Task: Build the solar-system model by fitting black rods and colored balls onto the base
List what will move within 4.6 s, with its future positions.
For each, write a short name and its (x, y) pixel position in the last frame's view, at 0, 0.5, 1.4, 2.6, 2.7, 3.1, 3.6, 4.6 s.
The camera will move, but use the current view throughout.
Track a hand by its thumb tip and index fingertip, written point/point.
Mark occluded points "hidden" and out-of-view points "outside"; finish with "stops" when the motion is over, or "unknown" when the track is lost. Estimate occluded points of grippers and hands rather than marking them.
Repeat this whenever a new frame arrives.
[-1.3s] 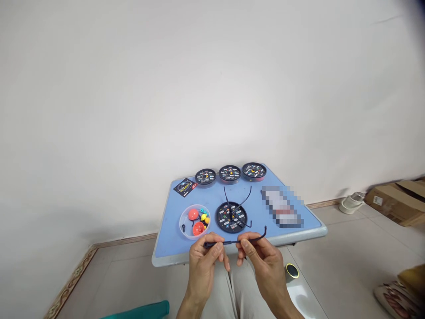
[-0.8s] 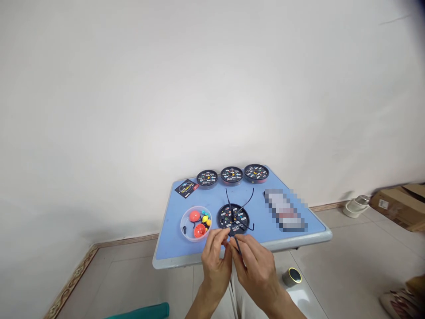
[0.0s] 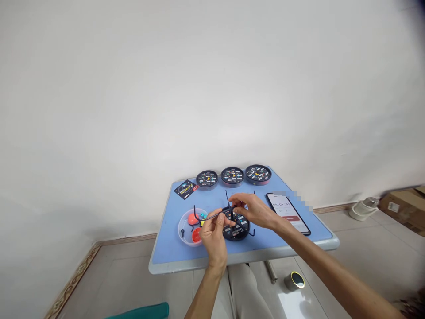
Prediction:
long curved black rod with connector: (208, 218) (208, 220) (207, 218) (211, 210) stops
left hand: (223, 214)/(221, 210) (221, 216)/(219, 214) (218, 213)/(219, 217) (200, 243)/(198, 239) (199, 245)/(198, 241) (194, 251)/(196, 246) (191, 254)/(192, 242) (188, 256)/(191, 246)
right hand: (237, 209)/(229, 207) (235, 212)/(230, 212) (237, 212)/(229, 215) (239, 216)/(234, 217) (239, 216)/(233, 216) (241, 214)/(233, 209) (206, 229)/(206, 235) (196, 230)/(198, 235)

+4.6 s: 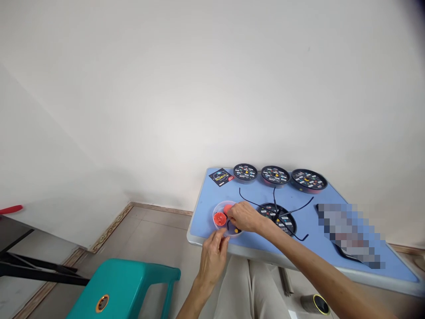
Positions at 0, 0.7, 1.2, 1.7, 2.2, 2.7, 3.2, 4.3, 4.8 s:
curved black rod: hidden (252, 229) (267, 227) (274, 230) (274, 235) (274, 233) (266, 230) (277, 229) (298, 236)
small black connector: hidden hidden hidden hidden hidden (229, 199) (230, 209) (256, 233) (268, 233)
left hand: (225, 237)/(228, 229) (235, 230)/(238, 234) (229, 215)/(234, 215) (228, 209)/(229, 209) (234, 215)/(238, 218) (231, 202)/(230, 207) (229, 210)/(231, 215) (255, 232)/(253, 230) (273, 240)/(266, 230)
right hand: (233, 217)/(233, 222) (247, 234)/(241, 230) (269, 222)/(263, 229) (271, 229)/(265, 223) (272, 231)/(265, 234) (271, 229)/(267, 239) (264, 225)/(260, 234) (277, 225)/(267, 231) (300, 234)/(286, 238)

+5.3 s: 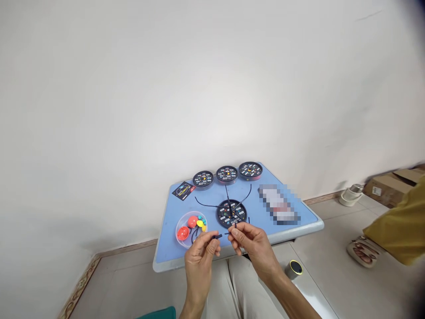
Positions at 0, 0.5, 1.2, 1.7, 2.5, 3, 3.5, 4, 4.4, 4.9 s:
curved black rod: (233, 230) (232, 234) (235, 241) (236, 224) (238, 202) (236, 200) (235, 200) (235, 202) (235, 204) (236, 206)
small black connector: (218, 237) (220, 238) (226, 244) (230, 218) (230, 202) (230, 201) (229, 201) (230, 204) hidden hidden
left hand: (217, 237)/(218, 233) (219, 240)/(222, 236) (226, 245)/(229, 242) (232, 219)/(232, 214) (228, 205)/(232, 202) (228, 203)/(233, 202) (229, 204)/(234, 207) (230, 209)/(234, 211) (213, 214)/(217, 212) (180, 232)/(185, 232)
right hand: (232, 228)/(229, 235) (233, 233)/(231, 236) (234, 238)/(232, 248) (237, 221)/(237, 227) (238, 202)/(234, 206) (237, 199)/(234, 204) (235, 201)/(234, 206) (236, 204)/(236, 210) (239, 204)/(231, 206) (207, 220)/(203, 227)

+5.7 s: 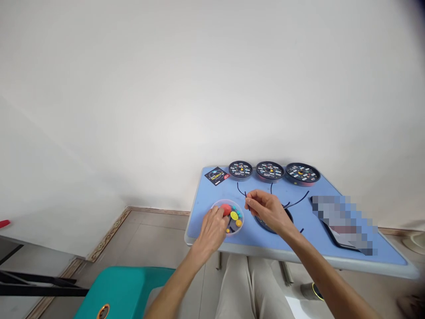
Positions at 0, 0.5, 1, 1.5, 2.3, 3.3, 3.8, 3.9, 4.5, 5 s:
short curved black rod: (248, 198) (262, 213) (260, 210) (257, 210) (267, 211) (280, 223) (287, 228) (287, 228) (275, 241) (277, 237)
small black connector: hidden hidden hidden hidden (245, 221) (256, 225) (264, 231) (264, 231) (255, 241) (274, 229)
left hand: (225, 219)/(226, 225) (221, 215)/(226, 220) (218, 214)/(221, 220) (227, 221)/(232, 225) (248, 226)/(248, 214) (257, 228)/(254, 219) (264, 236)/(265, 227) (264, 236)/(265, 227) (258, 241)/(258, 236) (268, 236)/(270, 225)
right hand: (246, 199)/(247, 204) (263, 217)/(259, 216) (261, 214)/(258, 218) (257, 213)/(255, 217) (268, 217)/(264, 221) (280, 223)/(275, 227) (284, 229)/(282, 230) (284, 229)/(281, 230) (268, 240)/(266, 246) (283, 238)/(277, 241)

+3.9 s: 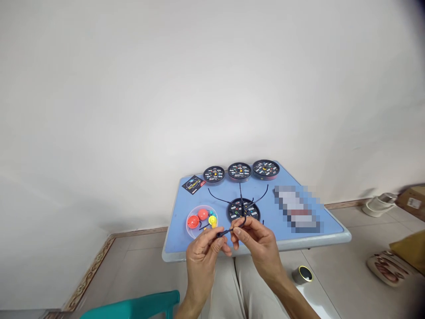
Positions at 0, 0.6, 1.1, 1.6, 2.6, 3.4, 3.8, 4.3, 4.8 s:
short curved black rod: (238, 226) (234, 240) (237, 235) (228, 221) (237, 209) hidden hidden hidden hidden
small black connector: (223, 233) (221, 243) (235, 228) (237, 216) (241, 203) hidden hidden hidden hidden
thin bent black rod: (205, 227) (205, 227) (205, 227) (205, 227) (205, 227) (205, 227) (204, 226) (203, 225) (211, 200)
left hand: (223, 237)/(225, 229) (222, 243)/(224, 238) (231, 237)/(233, 225) (235, 221)/(235, 219) (241, 207)/(240, 207) (225, 234)/(223, 228) (191, 220)/(198, 217) (189, 219)/(195, 220) (187, 217)/(195, 219)
right hand: (235, 228)/(235, 229) (227, 240)/(228, 246) (240, 235)/(235, 239) (248, 221)/(235, 213) (245, 201)/(244, 206) (246, 202)/(242, 203) (210, 222)/(208, 226) (206, 222)/(207, 225) (210, 201)/(207, 208)

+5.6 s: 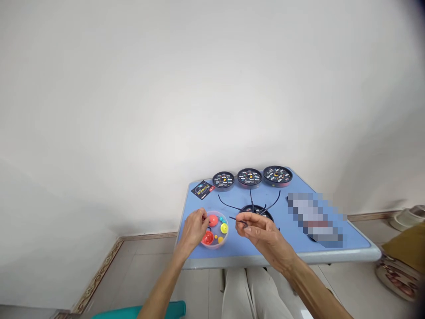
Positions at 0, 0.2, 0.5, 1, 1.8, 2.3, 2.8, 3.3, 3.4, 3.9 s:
thin bent black rod: (240, 221) (245, 222) (247, 225) (252, 231) (254, 232) (252, 237) (254, 234) (268, 208) (268, 197) (267, 205)
small black connector: (209, 222) (215, 223) (227, 237) (232, 239) (237, 238) (237, 242) (238, 238) (253, 214) (256, 205) (258, 206)
left hand: (207, 217)/(209, 220) (211, 217)/(217, 220) (227, 241)/(228, 231) (233, 242)/(229, 235) (239, 244)/(235, 235) (236, 245)/(233, 238) (237, 241)/(235, 233) (251, 217)/(253, 213) (253, 209)/(256, 205) (254, 208)/(261, 206)
right hand: (245, 225)/(239, 219) (247, 218)/(243, 219) (248, 223)/(243, 224) (253, 228)/(247, 229) (253, 230)/(250, 231) (250, 236)/(245, 237) (252, 232)/(248, 238) (259, 212)/(259, 213) (260, 202)/(260, 203) (262, 207)/(262, 209)

